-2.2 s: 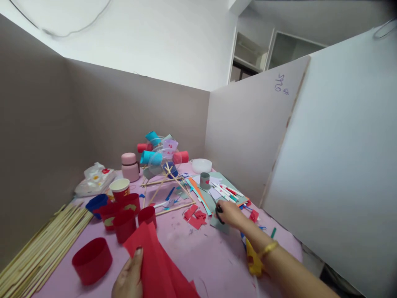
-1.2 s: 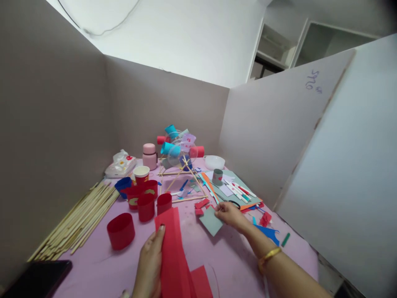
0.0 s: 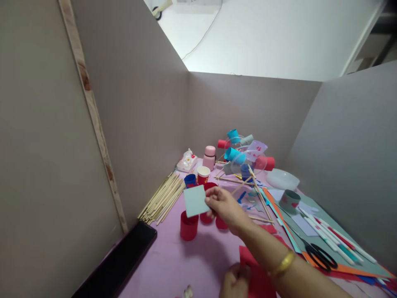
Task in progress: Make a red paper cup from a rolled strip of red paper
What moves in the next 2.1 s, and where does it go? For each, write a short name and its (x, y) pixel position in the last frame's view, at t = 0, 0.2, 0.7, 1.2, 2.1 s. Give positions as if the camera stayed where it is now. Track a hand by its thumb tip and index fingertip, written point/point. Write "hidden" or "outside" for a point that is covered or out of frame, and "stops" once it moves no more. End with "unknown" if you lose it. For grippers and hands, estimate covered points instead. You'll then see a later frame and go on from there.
grey-green paper square: (196, 200) (177, 203) (174, 213) stops
bunch of red paper strips: (247, 269) (247, 271) (249, 277) outside (264, 288)
stack of wide red paper strips: outside outside outside outside (227, 272)
right hand: (204, 197)/(204, 197) (195, 194)/(195, 192) (257, 273)/(257, 268) (283, 268)/(276, 268) (275, 272)/(263, 259)

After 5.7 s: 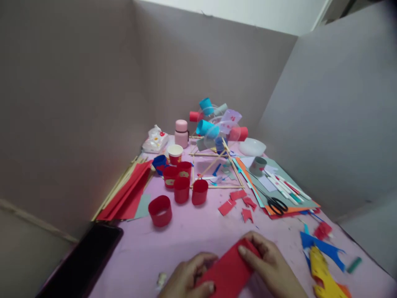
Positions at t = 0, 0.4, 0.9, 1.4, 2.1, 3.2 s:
single red paper strip: (228, 272) (232, 287) (222, 294) (220, 296) (229, 292) (225, 283)
wide red paper ring: (161, 211) (161, 211) (161, 211) (172, 219) (208, 274) (197, 282)
left hand: (217, 290)/(219, 266) (203, 279)/(209, 267) (182, 253)/(178, 225) (173, 240)/(174, 233) (202, 297)/(211, 285) outside/(200, 294)
right hand: (239, 247)/(243, 254) (259, 267)/(257, 252) outside/(245, 274) outside/(240, 275) outside/(239, 279) (238, 288)/(227, 273)

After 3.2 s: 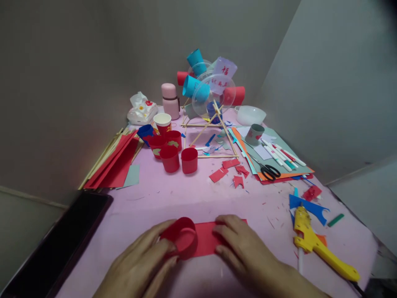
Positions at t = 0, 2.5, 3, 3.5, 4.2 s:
single red paper strip: (208, 238) (231, 235) stops
wide red paper ring: (180, 238) (198, 256) (197, 256) (195, 231) (196, 240)
right hand: (220, 241)/(211, 229) (204, 262)/(200, 230) (220, 258)/(211, 228) (229, 230)/(221, 220) (218, 252)/(213, 230)

